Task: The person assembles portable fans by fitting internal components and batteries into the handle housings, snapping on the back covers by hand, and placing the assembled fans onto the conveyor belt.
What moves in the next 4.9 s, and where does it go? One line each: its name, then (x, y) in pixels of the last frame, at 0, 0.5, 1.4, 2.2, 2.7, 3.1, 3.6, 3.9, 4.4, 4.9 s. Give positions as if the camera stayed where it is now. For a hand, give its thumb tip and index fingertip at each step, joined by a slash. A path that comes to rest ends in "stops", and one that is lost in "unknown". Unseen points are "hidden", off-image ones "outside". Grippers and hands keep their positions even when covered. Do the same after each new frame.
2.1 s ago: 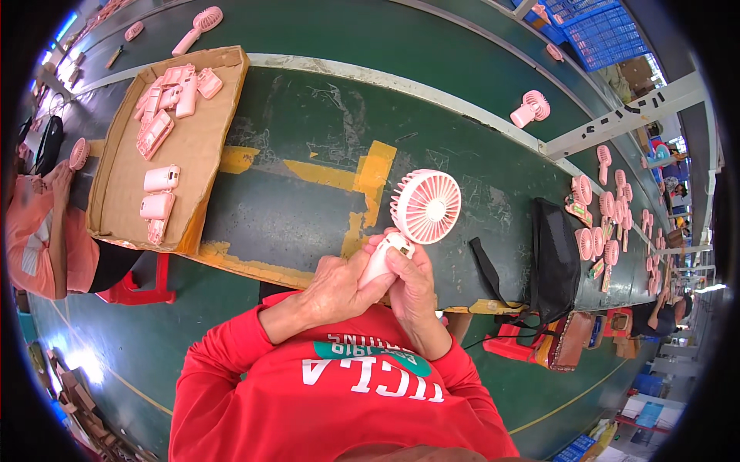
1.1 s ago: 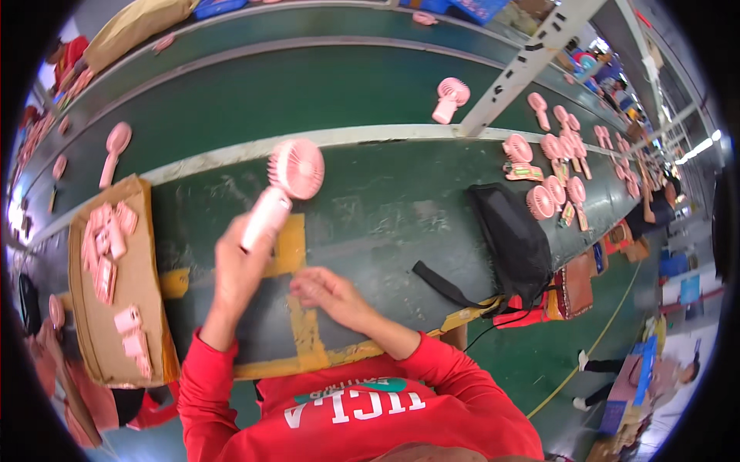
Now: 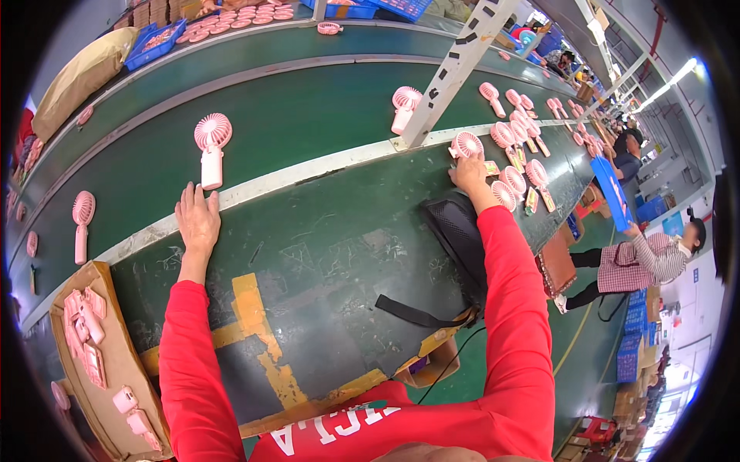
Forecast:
pink handheld fan: (469, 155) (319, 236) (232, 339) (257, 376) (274, 345) stops
left hand: (211, 196)/(195, 186) (227, 232)/(217, 221) (205, 328)/(198, 311) (235, 365)/(224, 341) (243, 361)/(208, 346) (283, 368)/(278, 360) (271, 367)/(264, 368) (271, 363)/(267, 365) (274, 363)/(268, 363) (282, 376)/(278, 353)
right hand: (451, 170)/(461, 160) (318, 268)/(327, 260) (287, 356)/(289, 337) (282, 384)/(276, 379) (287, 352)/(282, 355) (288, 348)/(284, 352) (294, 331)/(280, 347) (293, 336)/(282, 346) (293, 341)/(282, 346) (293, 359)/(280, 352)

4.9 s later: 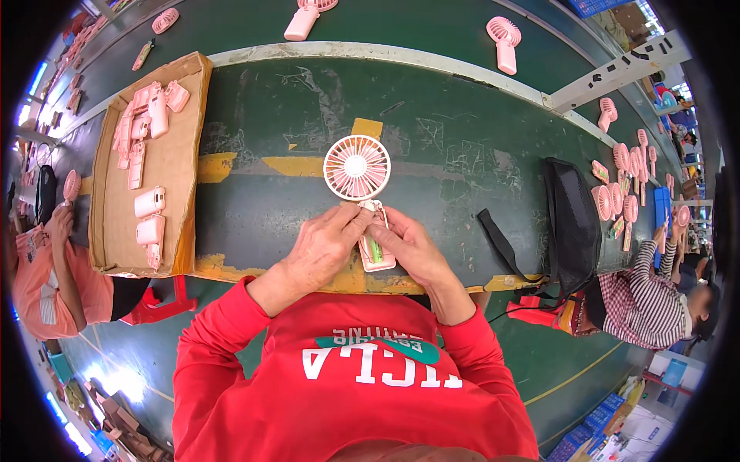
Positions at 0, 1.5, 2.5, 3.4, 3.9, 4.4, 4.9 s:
pink handheld fan: (364, 199) (372, 196) (373, 192) (377, 190) (375, 194) (366, 195) (361, 197)
pink handle cover: (149, 202) (149, 202) (149, 202) (150, 201) (293, 203) (328, 222) (363, 229)
left hand: (353, 235)/(368, 207) (355, 232)/(354, 229) (358, 241)/(369, 221) (155, 203)/(146, 189) (290, 220)/(280, 192) (330, 250)/(308, 213) (368, 253)/(344, 209)
right hand: (376, 223)/(362, 212) (376, 206)/(365, 208) (375, 204)/(365, 203) (380, 201)/(364, 201) (381, 203)/(364, 205) (384, 217)/(363, 205) (381, 230)/(360, 204)

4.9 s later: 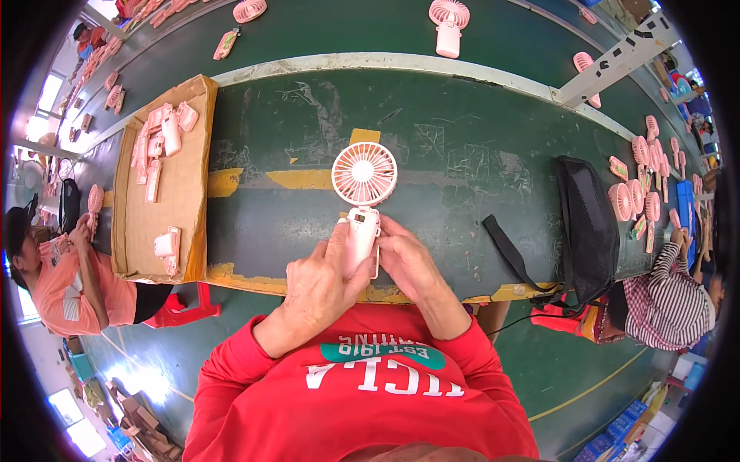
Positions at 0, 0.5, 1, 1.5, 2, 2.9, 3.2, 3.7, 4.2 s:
pink handheld fan: (363, 207) (358, 206) (354, 211) (354, 213) (372, 217) (338, 150) outside (442, 12) (442, 12)
pink handle cover: (361, 239) (357, 240) (355, 243) (349, 245) (351, 255) (313, 176) (314, 20) (431, 29) (431, 29)
pink handheld fan with open handle: (238, 28) (238, 28) (238, 28) (238, 28) (238, 28) (238, 28) (238, 28) (323, 3) (333, 27)
left hand: (366, 263)/(341, 220) (365, 263)/(340, 226) (367, 270)/(344, 231) (373, 268)/(346, 232) (376, 272)/(366, 258) (346, 195)/(351, 188) (359, 61)/(351, 37) (326, 35)/(315, 19) (319, 44)/(321, 32)
right hand: (380, 239)/(361, 214) (372, 244)/(358, 215) (367, 245)/(359, 215) (374, 236)/(367, 216) (375, 243)/(371, 216) (374, 189)/(363, 181) (354, 189)/(348, 185) (349, 201)/(342, 194) (387, 167)/(340, 161)

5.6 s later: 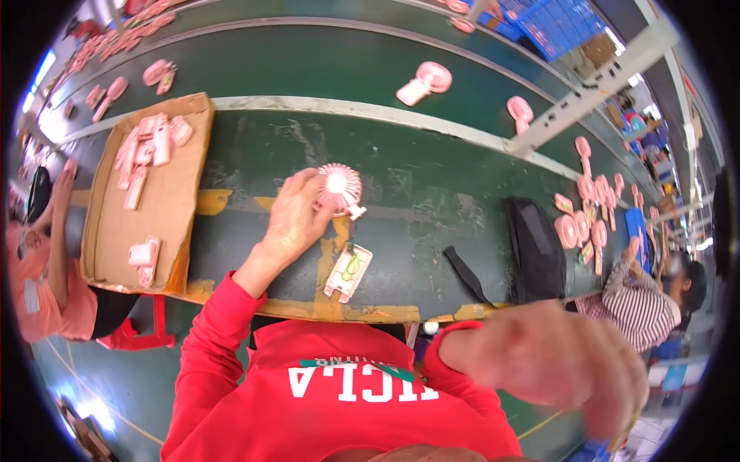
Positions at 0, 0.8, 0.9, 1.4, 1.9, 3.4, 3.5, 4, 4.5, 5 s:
pink handheld fan with open handle: (342, 223) (335, 221) (335, 221) (335, 221) (335, 219) (349, 238) (350, 237) (337, 232) (343, 230) (343, 227)
left hand: (322, 203)/(314, 179) (324, 203)/(317, 180) (321, 204)/(314, 182) (325, 204)/(317, 180) (344, 204)/(317, 163) (322, 217)/(334, 207) (330, 221)/(340, 208) (323, 210)/(328, 205) (322, 216)/(300, 186) (336, 241)/(337, 233)
right hand: (633, 405)/(600, 445) outside outside (606, 455)/outside (373, 257)/(371, 241) (359, 241)/(351, 249) (356, 243)/(349, 250) (338, 256)/(329, 252) (347, 247)/(338, 247) (352, 235)/(339, 245)

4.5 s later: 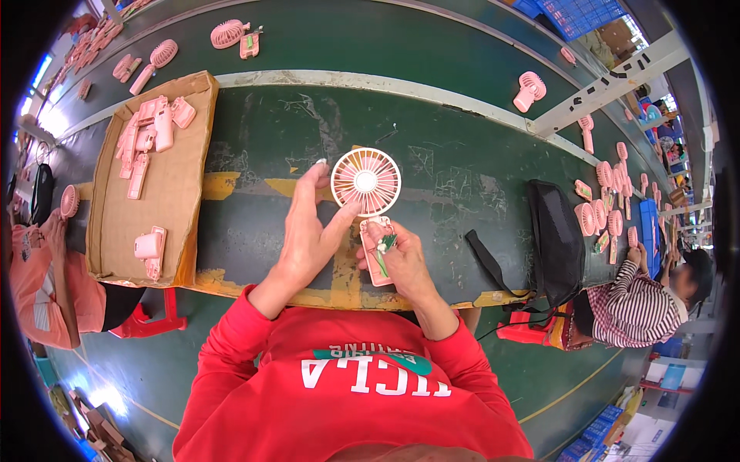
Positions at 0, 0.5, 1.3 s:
left hand: (349, 198)/(326, 164) (363, 224)/(364, 215) (359, 229)/(361, 216)
right hand: (374, 230)/(363, 230) (378, 217)/(363, 226) (379, 215)/(363, 225)

